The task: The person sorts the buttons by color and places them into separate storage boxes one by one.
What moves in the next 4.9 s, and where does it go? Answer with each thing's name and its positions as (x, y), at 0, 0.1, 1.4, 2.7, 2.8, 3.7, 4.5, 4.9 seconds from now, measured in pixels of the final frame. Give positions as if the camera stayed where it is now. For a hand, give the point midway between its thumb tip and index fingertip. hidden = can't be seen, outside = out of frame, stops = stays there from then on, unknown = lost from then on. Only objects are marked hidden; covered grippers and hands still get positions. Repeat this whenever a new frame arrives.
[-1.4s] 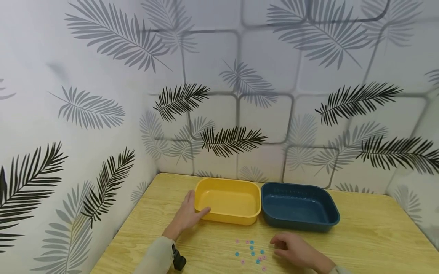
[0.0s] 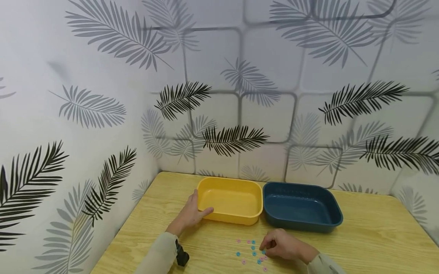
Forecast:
small blue button: (264, 252) (264, 252) (265, 252) (261, 218) (261, 217) (249, 205) (248, 205) (250, 200)
right hand: (260, 242) (260, 242) (262, 242) (259, 211) (258, 210) (247, 199) (246, 199) (247, 196)

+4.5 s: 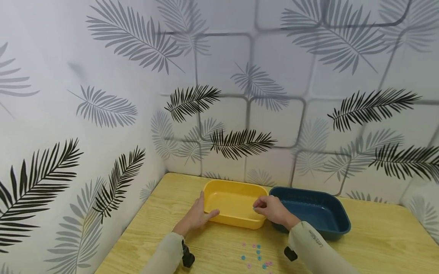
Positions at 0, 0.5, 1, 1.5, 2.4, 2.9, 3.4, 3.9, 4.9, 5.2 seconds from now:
right hand: (252, 203) (253, 199) (254, 197) (254, 195) (256, 203) (261, 229) (261, 252) stops

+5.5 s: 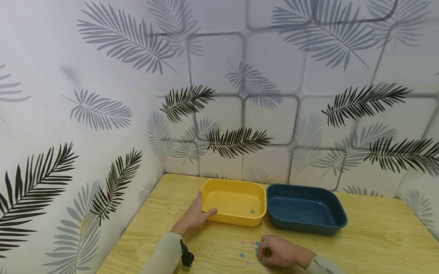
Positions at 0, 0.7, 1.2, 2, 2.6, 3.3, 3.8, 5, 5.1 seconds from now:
small blue button: (262, 261) (263, 253) (265, 247) (264, 230) (263, 217) (259, 210) (258, 207) (258, 198) (258, 198)
right hand: (258, 251) (261, 243) (262, 237) (260, 221) (259, 209) (256, 203) (255, 200) (255, 193) (255, 193)

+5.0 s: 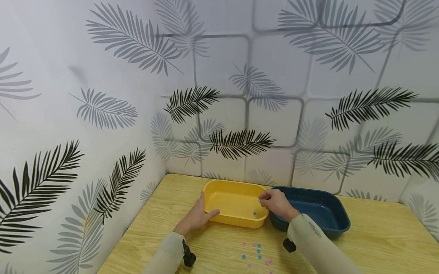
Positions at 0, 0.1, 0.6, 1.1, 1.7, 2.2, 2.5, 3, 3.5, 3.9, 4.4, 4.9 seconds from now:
right hand: (257, 195) (257, 195) (257, 193) (257, 192) (258, 191) (258, 196) (257, 202) (256, 225) (256, 240) stops

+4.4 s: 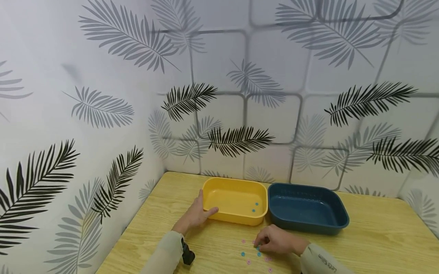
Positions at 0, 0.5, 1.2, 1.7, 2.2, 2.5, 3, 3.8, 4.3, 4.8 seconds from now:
small blue button: (259, 247) (259, 248) (260, 249) (261, 248) (264, 241) (264, 237) (263, 230) (259, 214) (255, 210) (252, 208)
right hand: (254, 239) (255, 240) (256, 240) (259, 239) (261, 232) (261, 229) (260, 221) (256, 207) (253, 203) (249, 202)

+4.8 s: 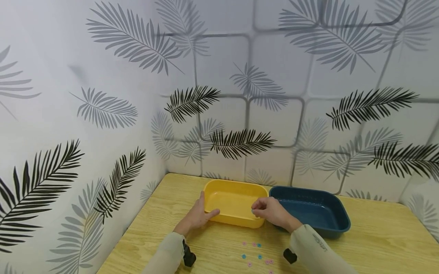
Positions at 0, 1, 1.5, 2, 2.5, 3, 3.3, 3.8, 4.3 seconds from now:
small blue button: (253, 211) (251, 208) (250, 207) (245, 216) stops
right hand: (251, 205) (249, 202) (248, 201) (247, 198) (251, 201) (254, 218) (256, 233) (257, 246) (256, 248)

